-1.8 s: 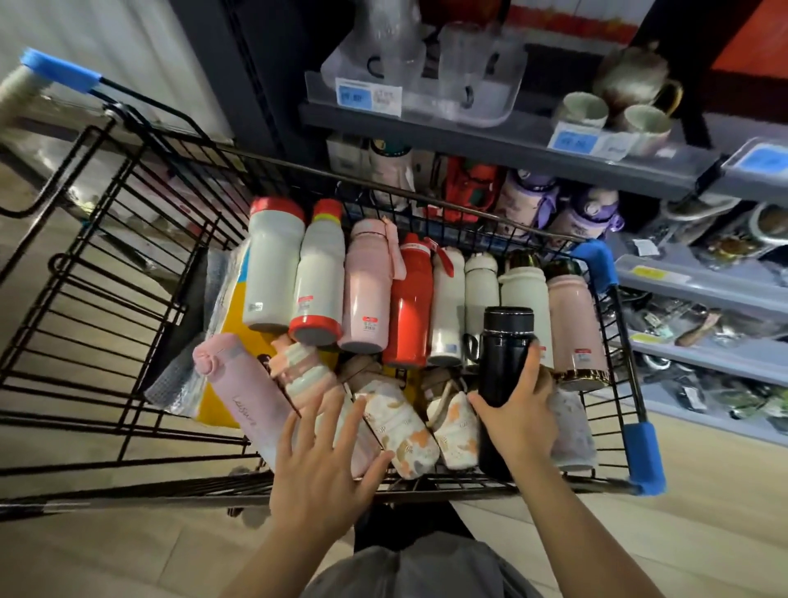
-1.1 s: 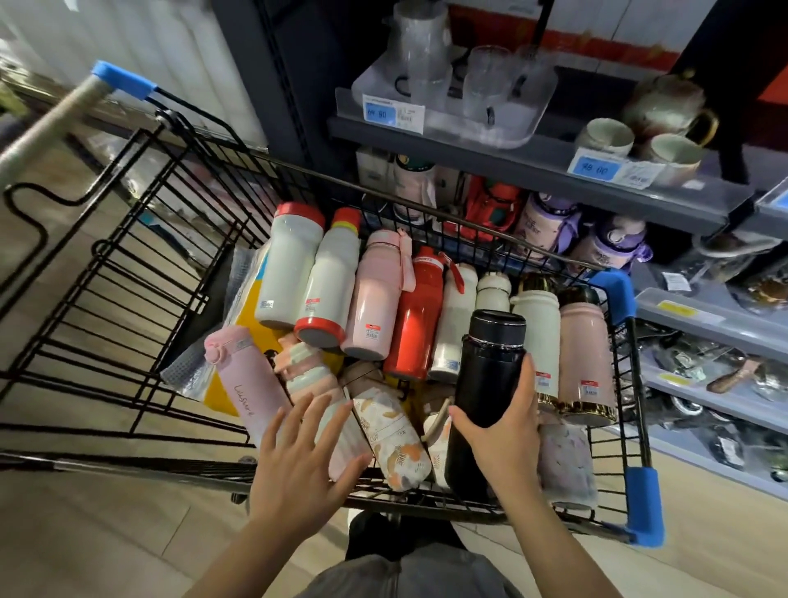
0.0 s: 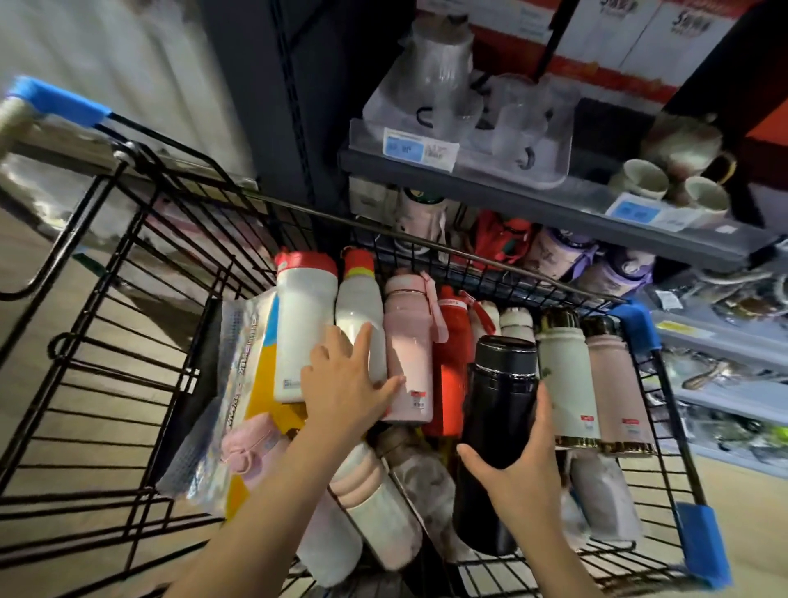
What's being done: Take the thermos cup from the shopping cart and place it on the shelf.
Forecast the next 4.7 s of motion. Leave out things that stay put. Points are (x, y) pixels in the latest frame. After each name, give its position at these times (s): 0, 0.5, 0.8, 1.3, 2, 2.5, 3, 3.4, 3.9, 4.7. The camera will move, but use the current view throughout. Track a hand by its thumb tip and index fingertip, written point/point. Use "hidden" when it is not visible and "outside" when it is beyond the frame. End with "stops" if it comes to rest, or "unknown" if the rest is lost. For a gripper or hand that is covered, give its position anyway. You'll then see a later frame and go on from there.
black thermos: (496, 438) (499, 433) (511, 440) (522, 455) (601, 463) outside hidden hidden hidden hidden
white tumbler with wide red lid: (304, 323) (307, 319) (302, 323) (297, 326) (366, 329) outside hidden hidden hidden hidden
left hand: (401, 368)/(364, 320) (332, 331)/(284, 290) (321, 328)/(274, 282) (315, 332)/(266, 285) (399, 356)/(342, 287) outside unknown
right hand: (457, 449)/(538, 379) (459, 443)/(537, 375) (471, 448)/(551, 381) (481, 463)/(566, 395) (544, 463)/(678, 407) outside unknown

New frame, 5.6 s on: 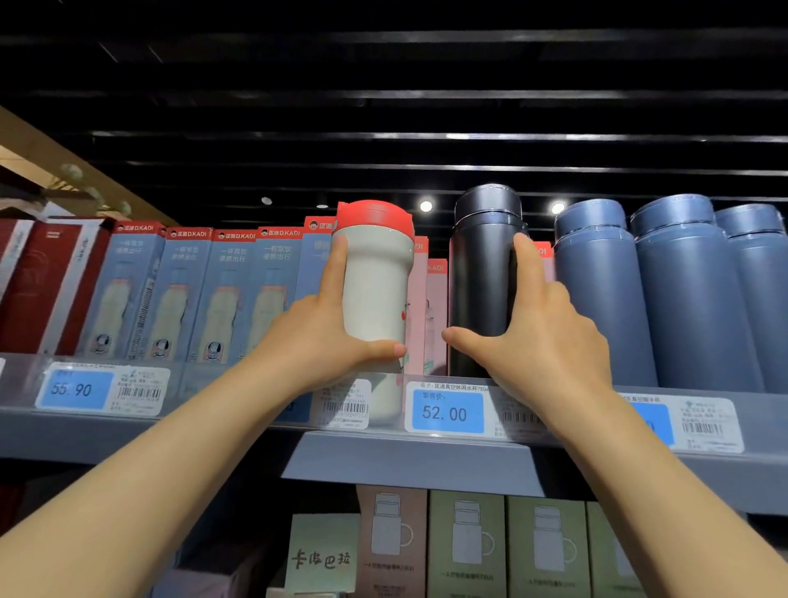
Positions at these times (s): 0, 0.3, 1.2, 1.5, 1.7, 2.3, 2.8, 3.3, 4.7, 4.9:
right hand: (447, 327)/(523, 230) (462, 325)/(506, 253) unknown

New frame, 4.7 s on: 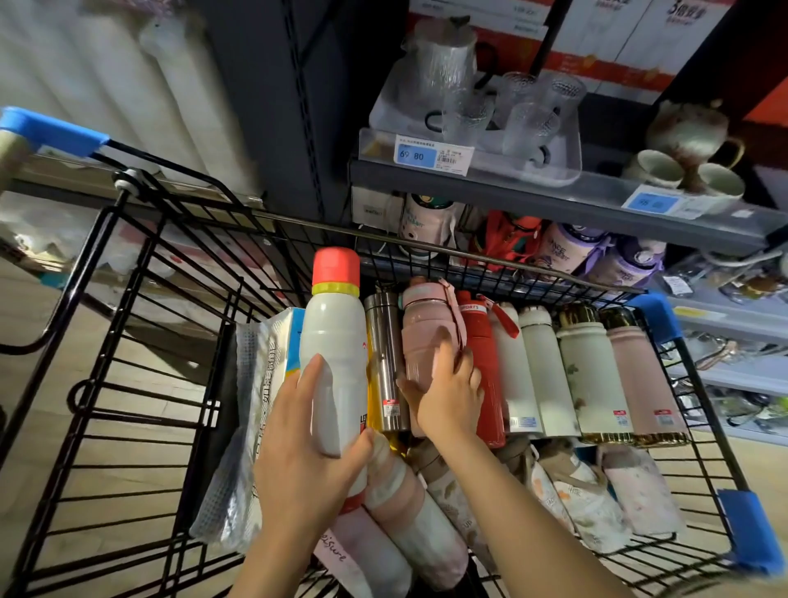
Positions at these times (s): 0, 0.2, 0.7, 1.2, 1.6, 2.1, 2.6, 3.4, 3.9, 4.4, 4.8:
white bottle with red cap and yellow ring: (335, 370) (358, 367) (538, 368) (576, 420) (608, 445) (620, 436) outside hidden hidden hidden hidden
pink bottle with strap: (427, 345) (427, 345) (427, 345) (427, 345) (432, 354) (459, 348) (767, 322) hidden hidden hidden hidden
left hand: (373, 433)/(321, 355) (395, 429)/(339, 347) (554, 479)/(507, 360) (544, 416)/(502, 356) (469, 370)/(415, 329) (501, 382)/(444, 317) outside/(764, 296) unknown
right hand: (410, 376)/(448, 331) (422, 354)/(455, 312) (507, 399)/(563, 333) (551, 421)/(619, 361) (588, 447)/(643, 386) (603, 434)/(674, 375) outside unknown

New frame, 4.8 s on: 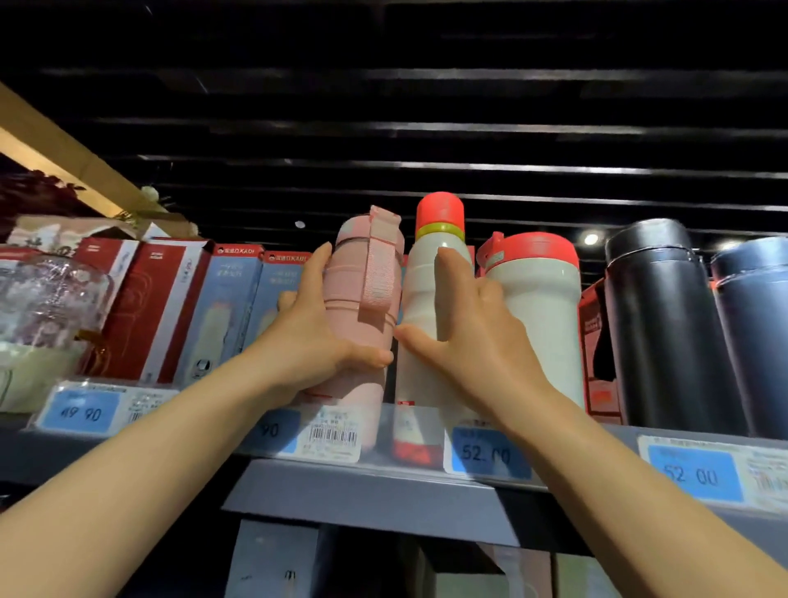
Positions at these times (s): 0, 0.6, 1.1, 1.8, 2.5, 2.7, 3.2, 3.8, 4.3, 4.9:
white bottle with red cap and yellow ring: (431, 323) (428, 325) (431, 325) (421, 308) stops
pink bottle with strap: (359, 327) (354, 327) (357, 325) (349, 305) stops
left hand: (392, 358)/(330, 234) (386, 360)/(342, 240) (390, 370)/(344, 256) (384, 397)/(384, 334) unknown
right hand: (399, 320)/(433, 257) (394, 313)/(431, 240) (416, 338)/(449, 299) (460, 459)/(458, 400) unknown

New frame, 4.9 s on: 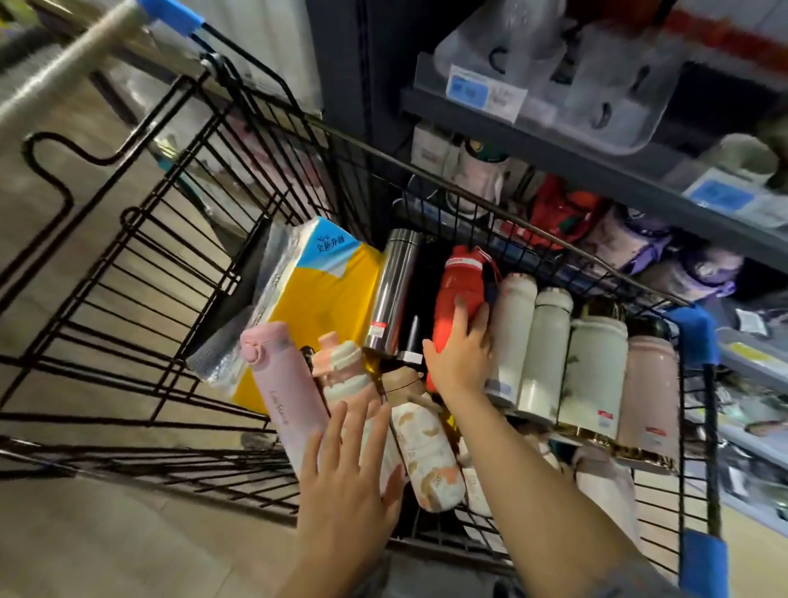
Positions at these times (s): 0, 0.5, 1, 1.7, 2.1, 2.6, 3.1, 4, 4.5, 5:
red sports bottle: (458, 308) (458, 319) (678, 434) (733, 508) outside hidden hidden hidden hidden hidden
cream thermos with tan flip lid: (510, 337) (510, 337) (510, 337) (505, 333) (563, 349) outside hidden hidden hidden hidden
left hand: (399, 471)/(379, 410) (403, 487)/(394, 420) (528, 363)/(513, 320) (525, 356)/(508, 302) (567, 399)/(589, 335) unknown
right hand: (424, 339)/(464, 296) (434, 347)/(473, 295) (618, 455)/(722, 420) (658, 524)/outside (726, 504)/outside unknown

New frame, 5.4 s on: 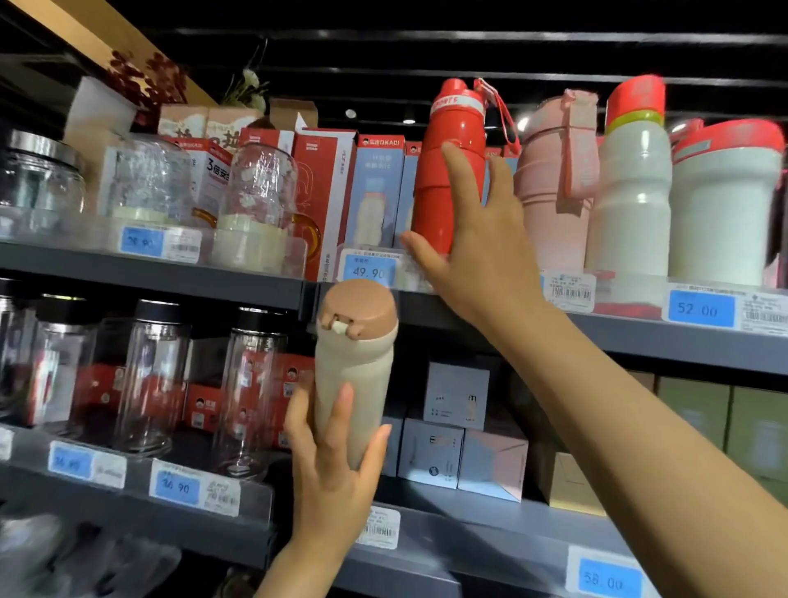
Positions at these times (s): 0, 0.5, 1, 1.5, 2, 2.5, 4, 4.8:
red sports bottle: (447, 179) (463, 232) (463, 232) (463, 232) (463, 232) hidden hidden hidden
cream thermos with tan flip lid: (352, 376) (406, 411) (395, 401) (378, 406) (378, 421) (378, 421) hidden hidden
left hand: (388, 436)/(357, 373) (381, 457)/(421, 415) (413, 446)/(397, 384) (412, 453)/(385, 391) (386, 507)/(361, 447) outside outside outside
right hand: (405, 233)/(447, 142) (522, 481)/(529, 419) (489, 505)/(503, 462) (490, 504)/(501, 473) (488, 550)/(500, 501) outside outside outside

